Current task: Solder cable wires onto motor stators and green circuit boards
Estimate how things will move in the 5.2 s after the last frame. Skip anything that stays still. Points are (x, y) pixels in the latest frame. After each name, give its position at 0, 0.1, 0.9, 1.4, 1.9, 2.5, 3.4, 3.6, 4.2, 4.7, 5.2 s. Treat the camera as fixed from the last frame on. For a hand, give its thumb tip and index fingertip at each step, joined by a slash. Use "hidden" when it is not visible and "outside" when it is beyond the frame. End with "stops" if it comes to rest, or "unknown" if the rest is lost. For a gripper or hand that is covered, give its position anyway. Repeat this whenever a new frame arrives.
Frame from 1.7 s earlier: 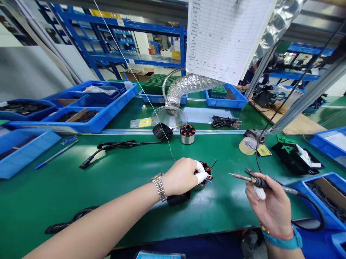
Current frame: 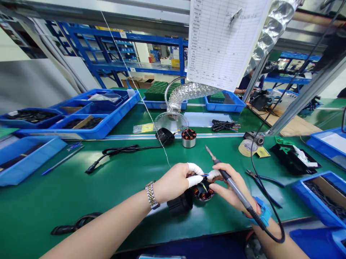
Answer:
soldering iron: (229, 180) (231, 178) (236, 189) (229, 191) (238, 190) (236, 190) (230, 185) (232, 184) (244, 191) (274, 223) (271, 220)
left hand: (203, 180)/(204, 181) (203, 180)/(205, 182) (205, 181)/(205, 188) (206, 181)/(206, 186) (208, 180)/(207, 187) (209, 181)/(208, 186) (203, 181)/(203, 187) (206, 182)/(205, 187) stops
right hand: (212, 185)/(213, 169) (211, 180)/(214, 164) (217, 182)/(215, 171) (213, 185)/(211, 172) (215, 182)/(221, 170) (215, 183)/(217, 170) (212, 182)/(211, 167) (214, 183)/(214, 169) (223, 190)/(225, 176) (253, 213)/(244, 202) (250, 212)/(241, 201)

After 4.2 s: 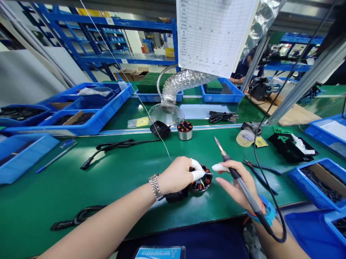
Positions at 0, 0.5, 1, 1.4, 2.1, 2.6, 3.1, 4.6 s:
soldering iron: (240, 181) (268, 211) (266, 207) (262, 205) (259, 202) (259, 199) (259, 198) (259, 192)
right hand: (218, 180)/(221, 166) (248, 202)/(239, 191) (246, 200)/(236, 190) (243, 198)/(234, 187) (240, 197)/(230, 185) (241, 196)/(231, 185) (242, 194)/(233, 184) (243, 190)/(234, 181)

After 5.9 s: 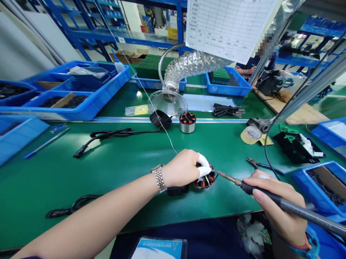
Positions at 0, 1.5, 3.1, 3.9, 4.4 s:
soldering iron: (276, 199) hidden (222, 187) (229, 191) (228, 195)
motor stator with copper coils: (204, 178) (204, 178) (204, 178) (207, 220) (213, 233)
black motor cap with power cable: (177, 189) (177, 189) (177, 189) (165, 172) (157, 178)
left hand: (211, 170)/(208, 176) (211, 171)/(208, 176) (181, 141)/(187, 132) (187, 155)/(181, 158) (176, 162)/(176, 163)

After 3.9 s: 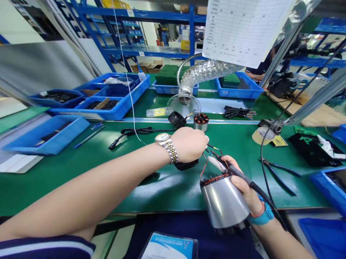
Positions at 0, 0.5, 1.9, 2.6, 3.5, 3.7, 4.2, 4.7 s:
soldering iron: (243, 178) (242, 180) (236, 178) (243, 171) (244, 170) (244, 170) (238, 169) (237, 170)
motor stator with copper coils: (224, 200) (230, 211) (222, 174) (223, 183) (230, 180) stops
black motor cap with power cable: (186, 160) (180, 163) (199, 179) stops
left hand: (204, 147)/(199, 149) (196, 151)/(195, 153) (221, 161)/(212, 172) (218, 160)/(212, 167) (220, 164)/(220, 161) (218, 163)/(217, 163) (217, 163)/(219, 163) (220, 163)/(221, 165)
right hand: (231, 176)/(224, 160) (237, 177)/(220, 164) (219, 187)/(234, 166) (224, 170)/(229, 158) (228, 164)/(231, 155) (226, 165)/(229, 154) (226, 162)/(228, 153) (226, 163)/(227, 153)

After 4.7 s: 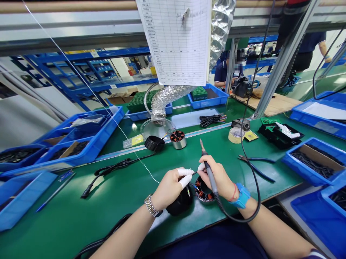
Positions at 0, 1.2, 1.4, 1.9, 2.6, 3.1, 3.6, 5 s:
soldering iron: (211, 176) (227, 184) (230, 185) (226, 186) (229, 192) (235, 191) stops
motor stator with copper coils: (205, 190) (207, 177) (207, 177) (206, 177) (206, 177) (208, 178) stops
black motor cap with power cable: (180, 201) (185, 200) (186, 200) (188, 199) (189, 200) (189, 201) (191, 201) (191, 198)
left hand: (194, 176)/(198, 176) (198, 182)/(203, 180) (197, 183)/(201, 182) (200, 183)/(204, 180) (200, 189)/(201, 190) (203, 187)/(208, 186) stops
right hand: (201, 173)/(198, 164) (212, 181)/(211, 174) (213, 182)/(212, 174) (210, 181)/(208, 174) (210, 195)/(213, 182) (216, 189)/(217, 180) stops

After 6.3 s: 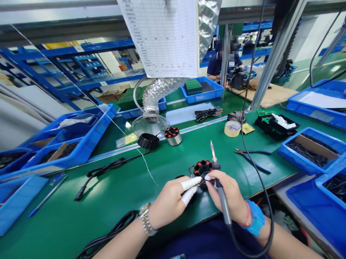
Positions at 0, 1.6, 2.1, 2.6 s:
soldering iron: (221, 192) (271, 125) (251, 119) (230, 111)
motor stator with copper coils: (203, 173) (178, 159) stops
black motor cap with power cable: (185, 193) (148, 169) stops
thin solder wire: (96, 106) (115, 123) (73, 97) (4, 53)
left hand: (195, 190)/(204, 182) (123, 127)/(121, 127) unknown
right hand: (210, 183)/(208, 177) (263, 118)/(263, 119) unknown

